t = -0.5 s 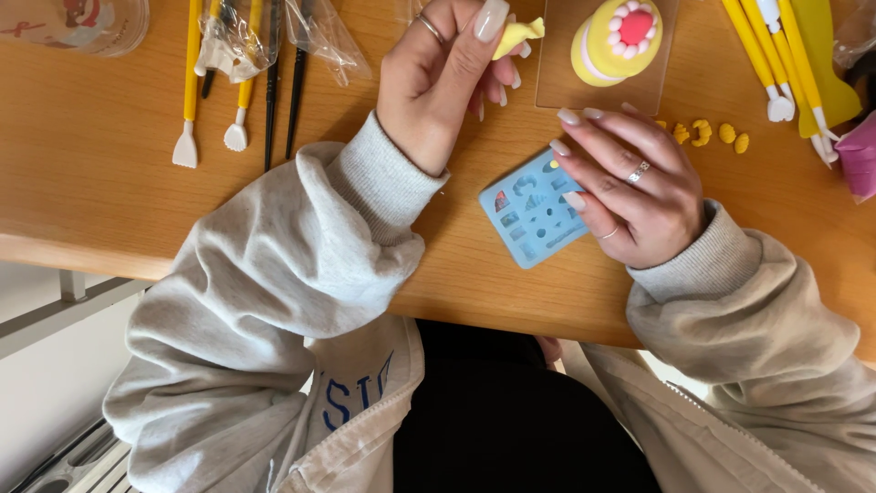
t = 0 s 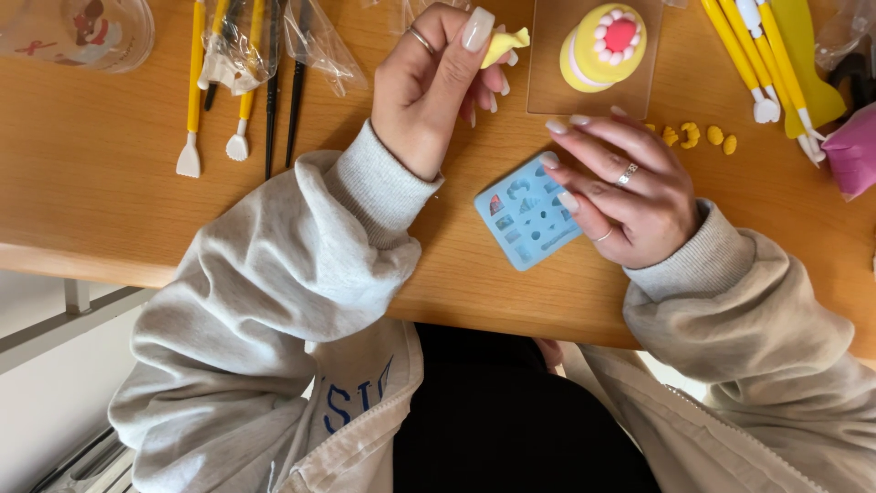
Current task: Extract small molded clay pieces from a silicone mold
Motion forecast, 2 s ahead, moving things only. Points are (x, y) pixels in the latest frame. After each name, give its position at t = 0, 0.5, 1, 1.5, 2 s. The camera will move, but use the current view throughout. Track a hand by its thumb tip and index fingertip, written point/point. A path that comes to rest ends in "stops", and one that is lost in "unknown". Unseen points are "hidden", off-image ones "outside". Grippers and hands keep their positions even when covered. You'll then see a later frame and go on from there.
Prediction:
right hand: (571, 189)/(548, 161) (580, 139)/(577, 116) (591, 126)/(594, 128) (555, 159)/(556, 162) (533, 207)/(549, 170)

